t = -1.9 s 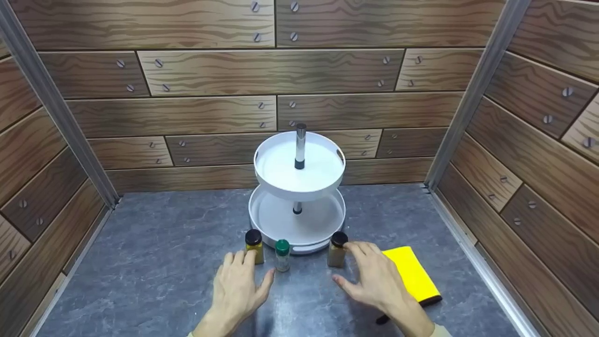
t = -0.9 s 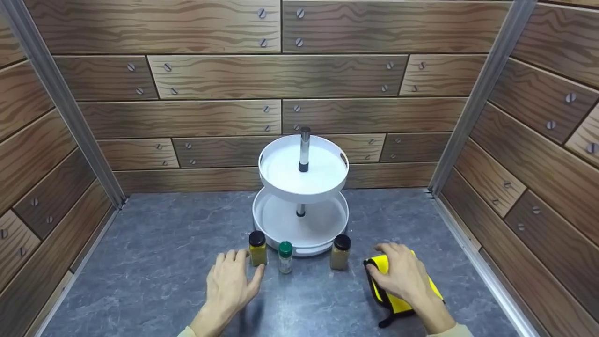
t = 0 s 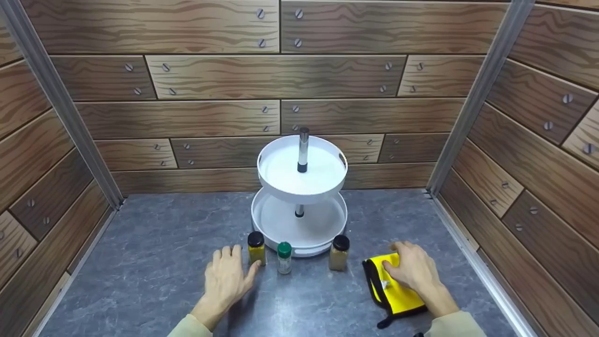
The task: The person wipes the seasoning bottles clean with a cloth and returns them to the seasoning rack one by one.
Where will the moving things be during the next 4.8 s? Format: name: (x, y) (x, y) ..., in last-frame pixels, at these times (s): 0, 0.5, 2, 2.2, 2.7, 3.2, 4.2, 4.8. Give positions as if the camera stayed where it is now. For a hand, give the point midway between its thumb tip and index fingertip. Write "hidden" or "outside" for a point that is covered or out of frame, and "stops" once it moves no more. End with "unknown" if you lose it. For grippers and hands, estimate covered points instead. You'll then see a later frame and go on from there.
yellow seasoning bottle with black cap: (256, 250) (256, 250) (257, 248) (257, 249) (251, 249) (250, 250) (266, 260) (280, 267)
yellow cloth with black trim: (397, 287) (397, 287) (397, 287) (406, 282) (403, 281) (392, 275) hidden (334, 271)
left hand: (259, 259) (260, 255) (268, 247) (269, 250) (263, 251) (262, 255) (278, 265) (293, 270)
right hand: (393, 258) (401, 257) (407, 258) (406, 259) (406, 259) (405, 256) (392, 258) (379, 258)

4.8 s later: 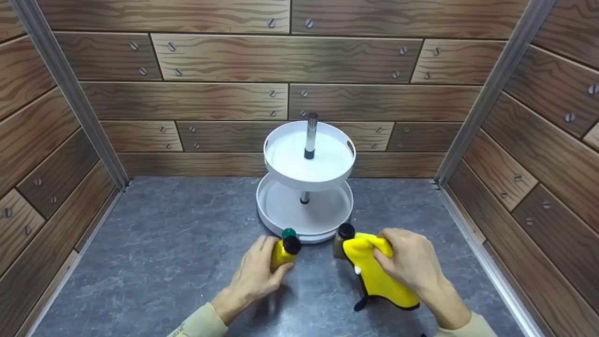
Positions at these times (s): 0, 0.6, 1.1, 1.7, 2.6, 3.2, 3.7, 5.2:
yellow seasoning bottle with black cap: (285, 253) (301, 260) (310, 266) (307, 268) (301, 260) (310, 269) (303, 262) (306, 263)
yellow cloth with black trim: (377, 272) (360, 274) (336, 277) (327, 265) (325, 263) (333, 277) (328, 266) (333, 278)
left hand: (297, 256) (313, 262) (323, 267) (321, 268) (317, 262) (323, 270) stops
right hand: (384, 247) (368, 246) (343, 252) (331, 258) (332, 264) (335, 258) (333, 268) (341, 259)

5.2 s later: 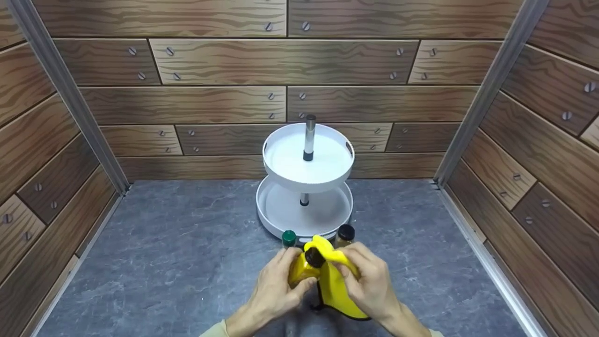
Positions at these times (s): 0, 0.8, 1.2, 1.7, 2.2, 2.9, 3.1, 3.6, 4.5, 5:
yellow seasoning bottle with black cap: (306, 265) (308, 260) (310, 258) (303, 252) (308, 255) (309, 258) (305, 252) (306, 252) (304, 252) (298, 252)
yellow cloth with black trim: (333, 279) (334, 271) (328, 266) (322, 282) (327, 282) (328, 276) (323, 282) (324, 282) (324, 283) (323, 287)
left hand: (320, 269) (321, 264) (324, 260) (318, 253) (323, 255) (325, 258) (321, 253) (322, 252) (320, 252) (313, 252)
right hand: (341, 260) (342, 252) (334, 258) (331, 275) (335, 264) (334, 265) (333, 272) (333, 266) (333, 275) (337, 274)

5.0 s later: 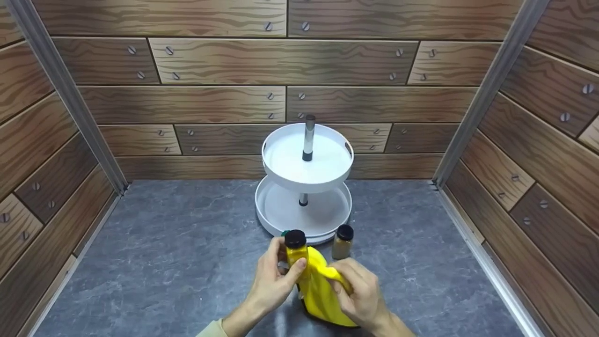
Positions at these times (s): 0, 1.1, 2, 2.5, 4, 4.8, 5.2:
yellow seasoning bottle with black cap: (297, 252) (275, 261) (268, 266) (267, 267) (284, 260) (303, 265) (302, 262)
yellow cloth with black trim: (322, 287) (332, 281) (329, 282) (330, 281) (325, 272) stops
left hand: (311, 252) (288, 266) (283, 270) (281, 267) (296, 263) (316, 268) (316, 261)
right hand: (336, 274) (348, 263) (346, 264) (347, 263) (342, 255) (332, 257) (327, 261)

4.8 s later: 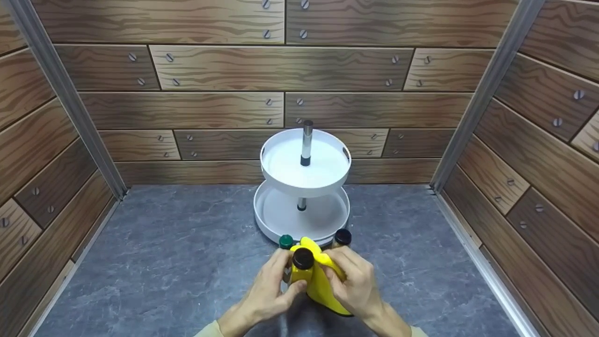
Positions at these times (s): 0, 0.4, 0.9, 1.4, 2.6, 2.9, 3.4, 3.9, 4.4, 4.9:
yellow seasoning bottle with black cap: (301, 269) (300, 266) (292, 255) (296, 260) (289, 252) (294, 256) (297, 261) (291, 253) (291, 254) (282, 259)
yellow cloth with black trim: (322, 278) (319, 275) (312, 283) (316, 277) (311, 283) (313, 280) (316, 272) (310, 285) (312, 287) (318, 286)
left hand: (314, 272) (314, 265) (308, 256) (311, 261) (305, 252) (309, 256) (312, 262) (307, 255) (306, 256) (297, 261)
right hand: (330, 261) (325, 265) (321, 277) (322, 263) (320, 276) (322, 267) (323, 260) (321, 278) (324, 276) (334, 269)

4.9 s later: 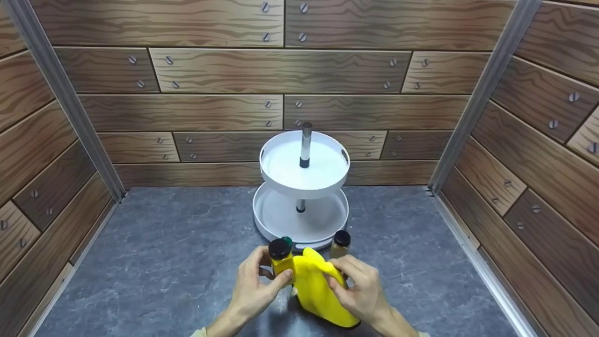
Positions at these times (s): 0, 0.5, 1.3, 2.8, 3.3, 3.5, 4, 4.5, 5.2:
yellow seasoning bottle with black cap: (282, 260) (268, 267) (262, 275) (266, 271) (272, 263) (282, 264) (300, 263) (291, 254) (295, 261)
left hand: (297, 263) (281, 272) (274, 284) (278, 274) (285, 268) (296, 267) (315, 266) (307, 257) (313, 262)
right hand: (333, 271) (336, 271) (339, 273) (336, 274) (334, 269) (333, 265) (326, 264) (320, 281) (321, 268)

